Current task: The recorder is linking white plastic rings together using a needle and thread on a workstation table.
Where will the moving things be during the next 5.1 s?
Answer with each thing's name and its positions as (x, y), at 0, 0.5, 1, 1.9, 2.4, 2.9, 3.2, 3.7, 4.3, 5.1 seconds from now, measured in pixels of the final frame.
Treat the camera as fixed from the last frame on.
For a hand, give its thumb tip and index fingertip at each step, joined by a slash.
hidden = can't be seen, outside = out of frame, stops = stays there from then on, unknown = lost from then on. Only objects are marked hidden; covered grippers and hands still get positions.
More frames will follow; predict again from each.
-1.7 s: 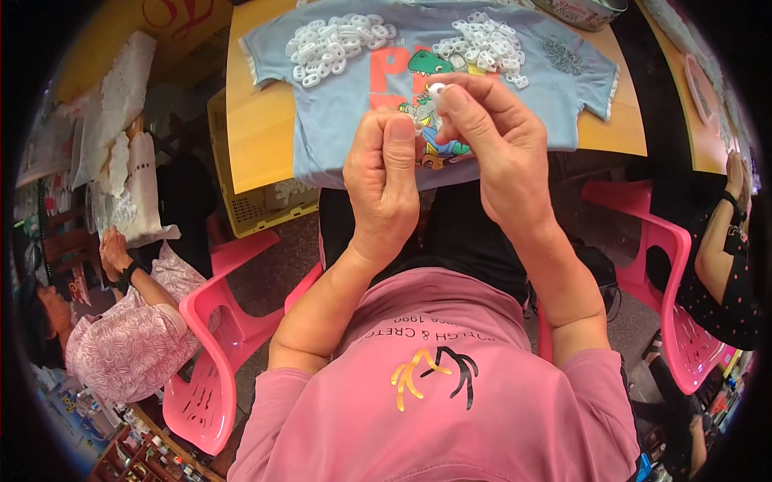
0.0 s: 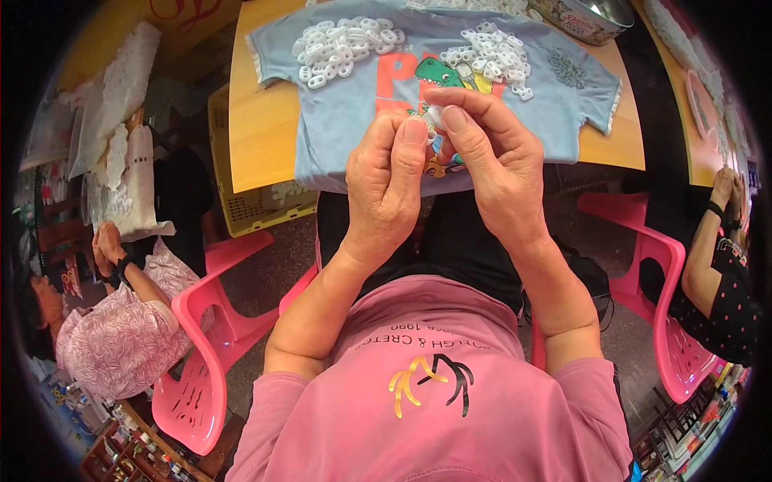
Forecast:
white plastic two-hole cord lock: (433, 117) (435, 116) (435, 114) (433, 115) (455, 130) (462, 104) (456, 110) (455, 113) (444, 116) (439, 131)
left hand: (416, 126)/(427, 145) (418, 128)/(426, 149) (417, 126)/(425, 148) (425, 126)/(433, 144) (454, 137)/(449, 146) (445, 123)/(455, 135) (448, 123)/(452, 137) (450, 127)/(454, 140) (433, 128)/(439, 143) (435, 147)/(468, 104)
right hand: (452, 117)/(433, 99) (454, 117)/(438, 95) (452, 116)/(436, 94) (449, 125)/(440, 104) (470, 131)/(459, 113) (481, 111)/(470, 90) (474, 113)/(464, 95) (473, 119)/(462, 100) (459, 123)/(450, 106) (460, 124)/(459, 66)

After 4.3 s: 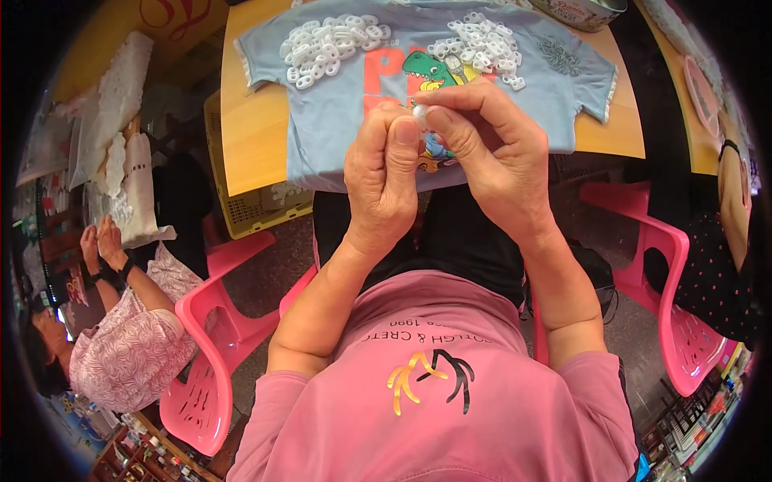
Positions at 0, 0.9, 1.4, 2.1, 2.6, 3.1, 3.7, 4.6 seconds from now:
white plastic two-hole cord lock: (420, 112) (413, 128) (399, 137) hidden hidden hidden hidden hidden
left hand: (409, 125)/(417, 140) (405, 145)/(444, 97) (403, 150)/(444, 128) (194, 160)/(176, 158) (368, 118)/(369, 86) (531, 117)/(548, 95) (536, 111)/(535, 91) (539, 107)/(539, 95)
right hand: (435, 118)/(426, 101) (433, 119)/(434, 59) (418, 137)/(430, 54) (563, 71)/(565, 62) (554, 80)/(551, 76) (563, 108)/(547, 98) (560, 100)/(546, 100) (553, 108)/(551, 106)

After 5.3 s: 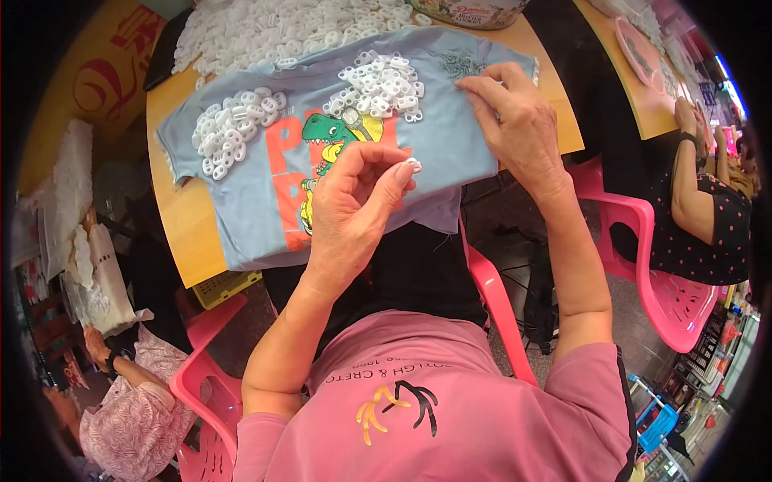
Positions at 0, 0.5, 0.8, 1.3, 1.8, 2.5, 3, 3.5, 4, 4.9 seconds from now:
small white plastic ring insert: (413, 165) (410, 170) (402, 174) (374, 170) (366, 168) (361, 174) (347, 162) (341, 160) (319, 231) (291, 233)
left hand: (409, 169)/(405, 160) (403, 173)/(401, 163) (396, 176)/(394, 165) (368, 172)/(370, 164) (359, 173)/(360, 165) (351, 176)/(354, 170) (335, 166)/(342, 161) (324, 166)/(334, 160) (306, 231)/(309, 221) (280, 237)/(284, 226)
right hand: (480, 94)/(473, 83) (477, 105)/(475, 93) (467, 100)/(473, 92) (462, 108)/(470, 100) (462, 111)/(465, 102) (417, 129)/(408, 114) (477, 110)/(480, 100) (463, 111)/(462, 100) (498, 99)/(501, 90) (347, 155)/(339, 149)

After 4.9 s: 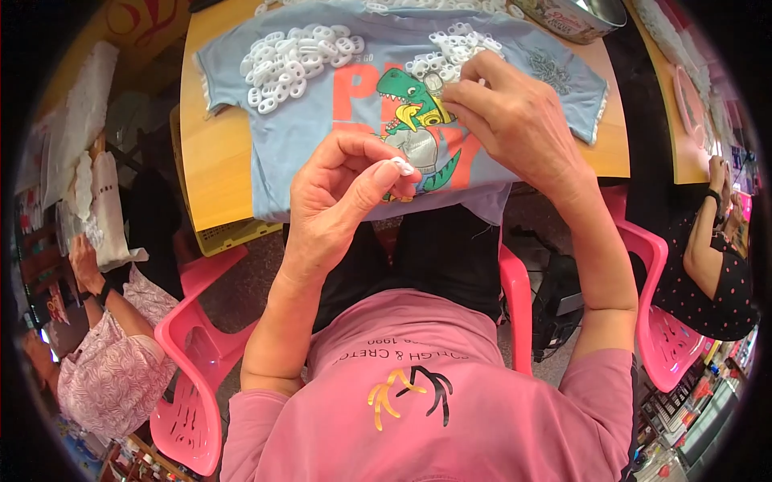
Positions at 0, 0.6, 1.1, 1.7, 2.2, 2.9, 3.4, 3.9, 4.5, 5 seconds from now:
small white plastic ring insert: (402, 166) (470, 183) (563, 145) (537, 126) (511, 119) (505, 122) (508, 124) (507, 123) stops
tiny metal spring: hidden hidden hidden hidden (531, 112) (512, 116) (514, 119) (512, 118) (510, 117) hidden
left hand: (389, 167)/(391, 157) (458, 186)/(461, 173) (557, 142)/(553, 138) (530, 126)/(526, 122) (504, 119)/(502, 111) (499, 121)/(495, 118) (502, 126)/(495, 119) unknown
right hand: (466, 105)/(460, 95) (559, 142)/(556, 125) (593, 91)/(592, 82) (563, 77)/(563, 67) (548, 115)/(532, 101) (523, 118)/(515, 112) (526, 119)/(513, 116) unknown

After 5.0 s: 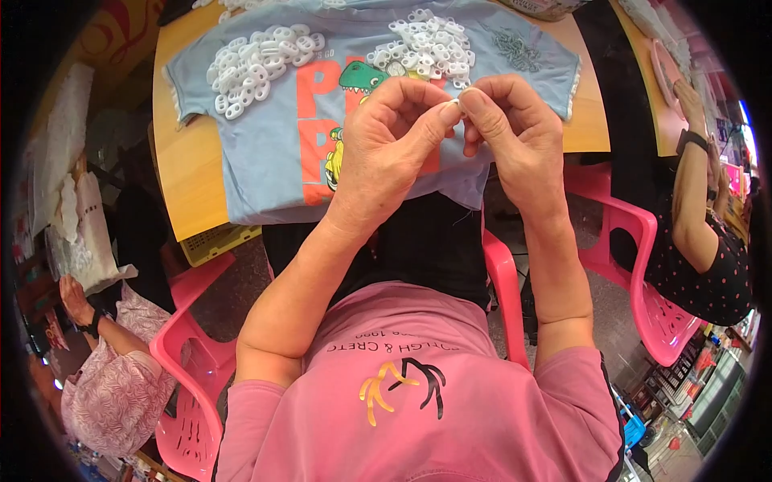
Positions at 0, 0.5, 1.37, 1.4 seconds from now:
small white plastic ring insert: (456, 104) (455, 104) (410, 70) (404, 68)
left hand: (452, 107)/(446, 104) (454, 110)/(447, 108) (393, 78)/(407, 71) (387, 75)/(401, 70)
right hand: (473, 94)/(464, 94) (480, 96)/(465, 98) (496, 90)/(495, 79) (494, 90)/(493, 79)

